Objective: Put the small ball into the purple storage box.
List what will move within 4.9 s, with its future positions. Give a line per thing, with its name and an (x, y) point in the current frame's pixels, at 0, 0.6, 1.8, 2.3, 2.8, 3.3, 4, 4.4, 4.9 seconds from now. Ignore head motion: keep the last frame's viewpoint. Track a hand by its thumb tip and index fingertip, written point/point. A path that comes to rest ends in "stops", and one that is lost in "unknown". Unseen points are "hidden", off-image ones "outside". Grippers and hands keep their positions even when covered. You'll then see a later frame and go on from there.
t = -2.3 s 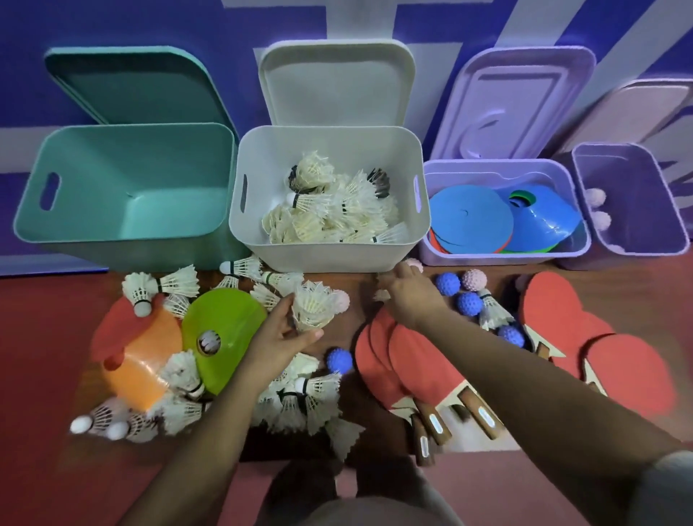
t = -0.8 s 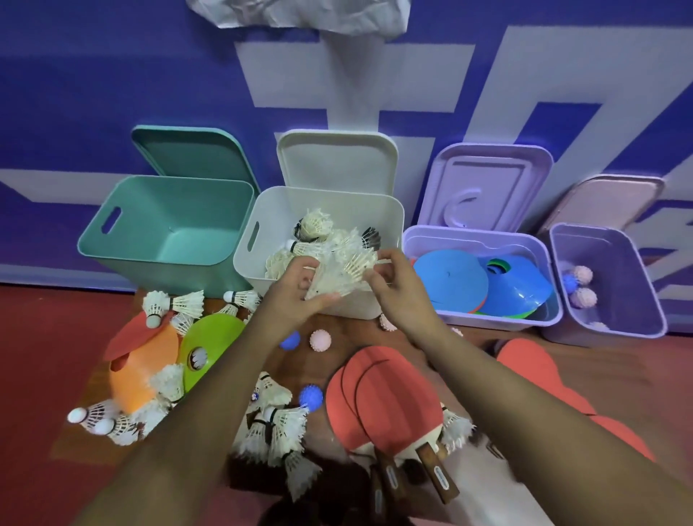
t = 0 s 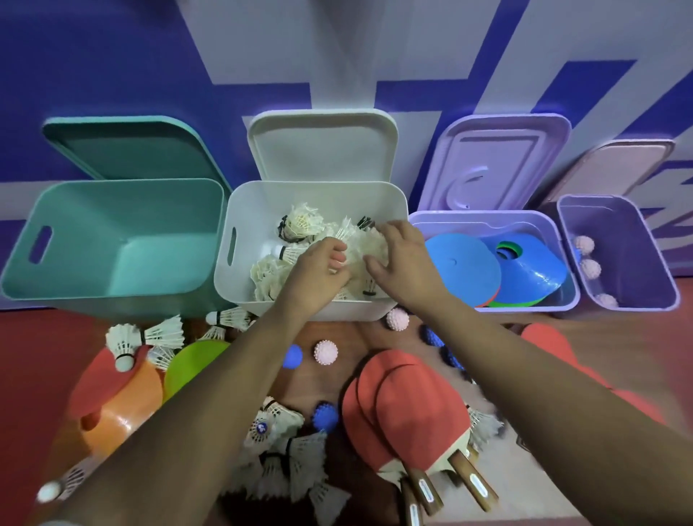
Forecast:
blue spiky ball: (291, 356) (292, 356) (454, 302) (583, 277) (569, 262) stops
pink spiky ball: (325, 351) (323, 352) (532, 323) (639, 291) (596, 282) stops
pink spiky ball: (397, 319) (397, 319) (397, 319) (397, 319) (397, 319) (399, 315) (390, 330) (439, 333) (574, 274)
blue spiky ball: (455, 359) (455, 359) (455, 359) (455, 359) (455, 359) (460, 355) (449, 360) (512, 342) (646, 287)
left hand: (349, 270)/(346, 252) (283, 370)/(298, 346) (477, 335)/(467, 300) (608, 298)/(611, 269) (574, 316)/(578, 307) (431, 358)/(422, 329) (396, 342)/(400, 333) (463, 353)/(459, 326) (603, 294)/(599, 273)
right hand: (371, 258)/(380, 232) (321, 361)/(325, 349) (540, 330)/(543, 323) (649, 295)/(649, 284) (627, 320)/(623, 309) (488, 376)/(484, 348) (468, 387)/(463, 362) (523, 363)/(525, 334) (650, 299)/(657, 285)

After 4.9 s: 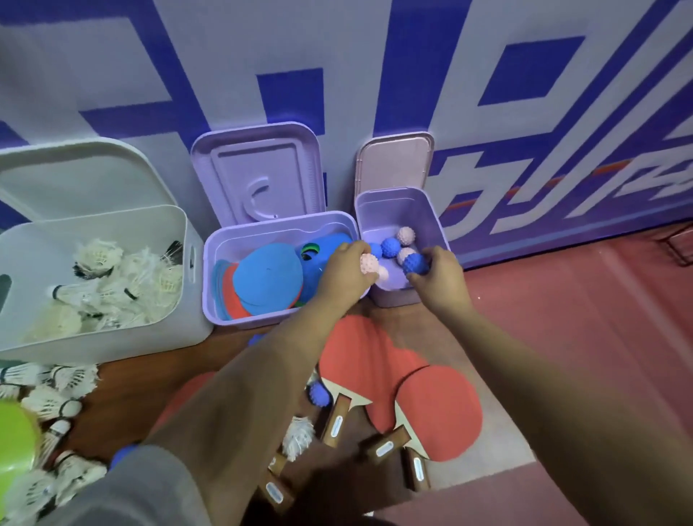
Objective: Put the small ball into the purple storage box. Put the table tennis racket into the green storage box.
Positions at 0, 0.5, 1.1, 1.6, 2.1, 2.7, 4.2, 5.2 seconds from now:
pink spiky ball: (368, 264) (382, 272) (387, 275) (387, 275) (387, 275) (387, 275) hidden hidden
blue spiky ball: (415, 265) (402, 285) (402, 285) (402, 285) (402, 285) hidden hidden hidden
red table tennis racket: (439, 412) (439, 412) (441, 411) (440, 400) (337, 382) (307, 392) outside outside
red table tennis racket: (394, 380) (394, 380) (394, 380) (394, 380) (407, 393) (433, 425) outside outside
left hand: (372, 278)/(369, 259) (383, 273)/(382, 250) (407, 410)/(393, 395) (405, 400)/(386, 381) (306, 401)/(302, 380) (281, 416)/(283, 387) outside outside
right hand: (413, 276)/(421, 261) (422, 284)/(427, 271) (456, 419)/(478, 422) (464, 426)/(471, 411) (402, 435)/(432, 422) (441, 465)/(442, 476) outside outside

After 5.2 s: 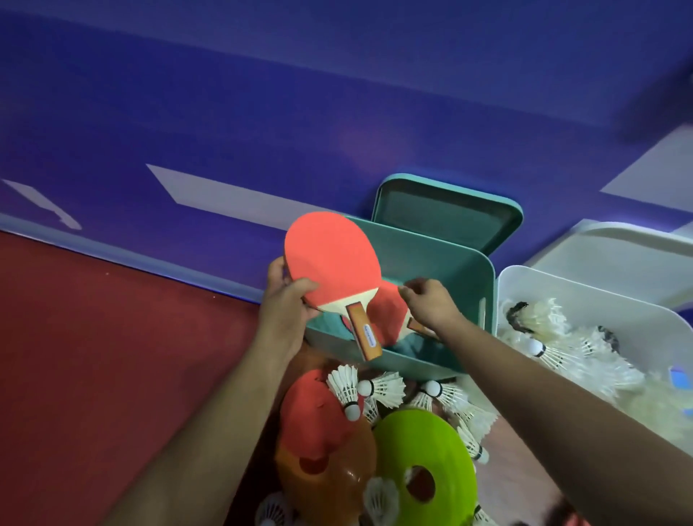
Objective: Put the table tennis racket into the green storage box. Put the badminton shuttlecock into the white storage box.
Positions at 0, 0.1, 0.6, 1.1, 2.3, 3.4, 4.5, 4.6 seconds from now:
red table tennis racket: (331, 260) (341, 256) (383, 292) (386, 311) stops
red table tennis racket: (387, 312) (373, 329) (373, 329) hidden hidden hidden hidden hidden
stack of white shuttlecocks: hidden hidden hidden hidden (420, 498) outside outside outside
left hand: (316, 286)/(303, 260) (330, 288)/(315, 261) (364, 306)/(349, 289) (366, 302)/(366, 296) (425, 520)/(430, 497) outside outside outside
right hand: (399, 287)/(402, 294) (396, 274)/(387, 300) (421, 318)/(435, 326) (440, 319)/(435, 310) outside outside outside outside

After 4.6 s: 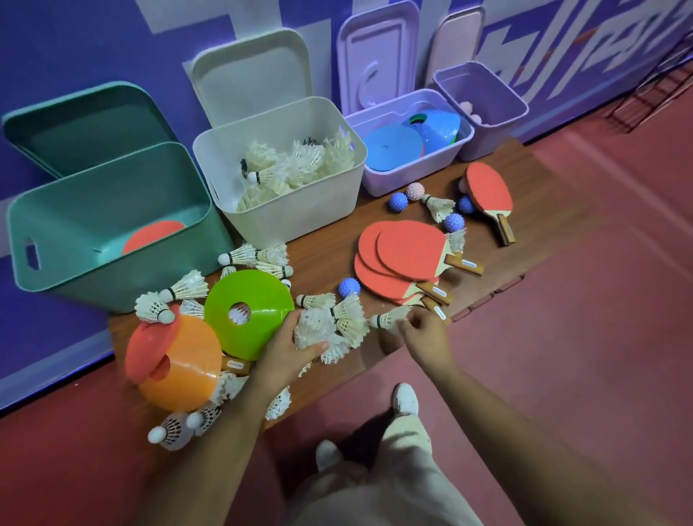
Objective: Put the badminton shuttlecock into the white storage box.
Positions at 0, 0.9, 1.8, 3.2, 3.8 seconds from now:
stack of white shuttlecocks: (314, 329) (297, 316) (290, 273) (233, 167) (231, 187)
white shuttlecock: (349, 310) (345, 309) (337, 229) hidden hidden
left hand: (328, 345)/(316, 317) (304, 329)/(292, 300) (300, 284)/(287, 258) (247, 177)/(230, 173) (227, 170)/(222, 163)
right hand: (402, 323)/(410, 332) (352, 305)/(367, 308) (359, 228)/(360, 234) (242, 157)/(234, 141) (255, 140)/(251, 131)

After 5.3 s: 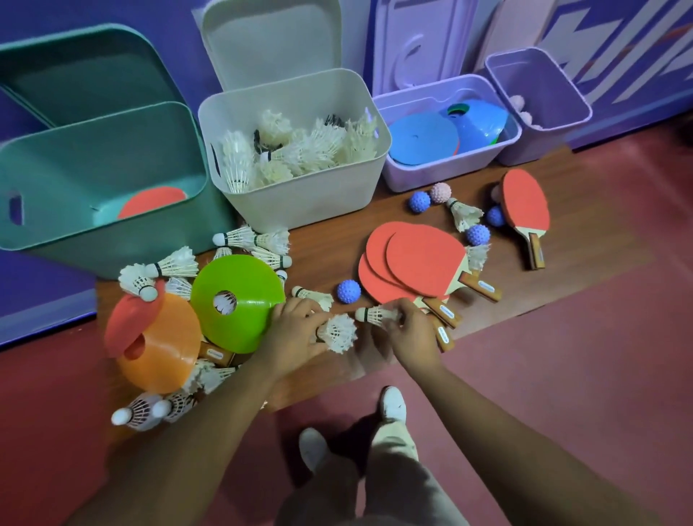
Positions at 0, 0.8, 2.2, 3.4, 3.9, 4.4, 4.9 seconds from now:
white shuttlecock: (378, 316) (281, 294) hidden hidden hidden hidden hidden
stack of white shuttlecocks: (337, 333) (263, 309) (230, 295) (209, 269) (204, 270) (213, 208) (268, 116)
white shuttlecock: hidden (304, 334) (262, 269) hidden hidden hidden hidden
white shuttlecock: (314, 298) (314, 298) (314, 298) (302, 276) (283, 245) (227, 167) hidden
left hand: (327, 349)/(331, 319) (274, 327)/(261, 289) (234, 324)/(222, 284) (219, 299)/(201, 265) (213, 304)/(194, 271) (213, 254)/(202, 212) (280, 148)/(246, 143)
right hand: (391, 322)/(387, 309) (286, 298)/(273, 275) (287, 260)/(292, 266) (300, 292)/(310, 267) (283, 257)/(289, 241) (239, 201)/(231, 153) (271, 89)/(287, 74)

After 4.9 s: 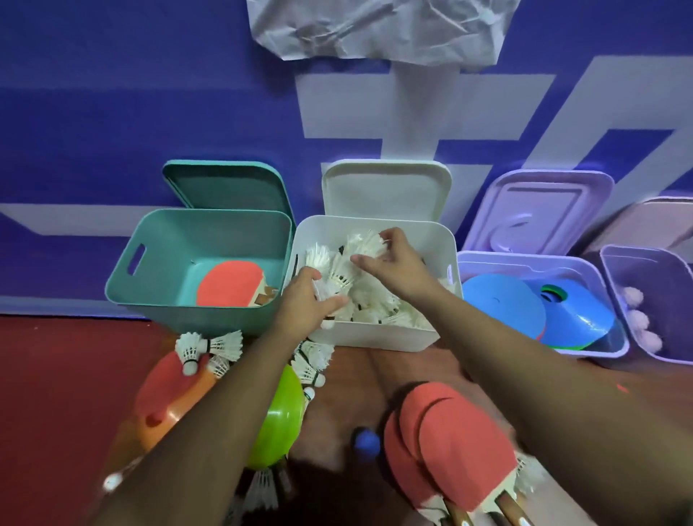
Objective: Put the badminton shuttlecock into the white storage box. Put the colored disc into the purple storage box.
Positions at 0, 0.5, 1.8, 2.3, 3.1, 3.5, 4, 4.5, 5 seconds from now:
red table tennis racket: (612, 429) (612, 429) (612, 429) (612, 429) (612, 429) (612, 429) (613, 424) (594, 418) (599, 409)
stack of white shuttlecocks: (346, 269) (330, 258) (327, 273) stops
lime green disc stack: (276, 420) (276, 420) (268, 407) (278, 374) (290, 355) (388, 301) (515, 335) (520, 309) (519, 296)
left hand: (347, 298)/(321, 279) (327, 273)/(314, 268) (246, 410)/(247, 393) (242, 374)/(232, 369) (251, 391)/(249, 344) (387, 343)/(371, 307) (573, 376)/(536, 329) (585, 338)/(551, 304) (585, 310)/(536, 273)
right hand: (356, 251)/(378, 236) (334, 272)/(344, 225) (280, 403)/(290, 409) (261, 398)/(267, 400) (281, 343)/(280, 343) (379, 376)/(375, 359) (616, 416)/(631, 421) (601, 425)/(617, 443) (653, 423)/(649, 422)

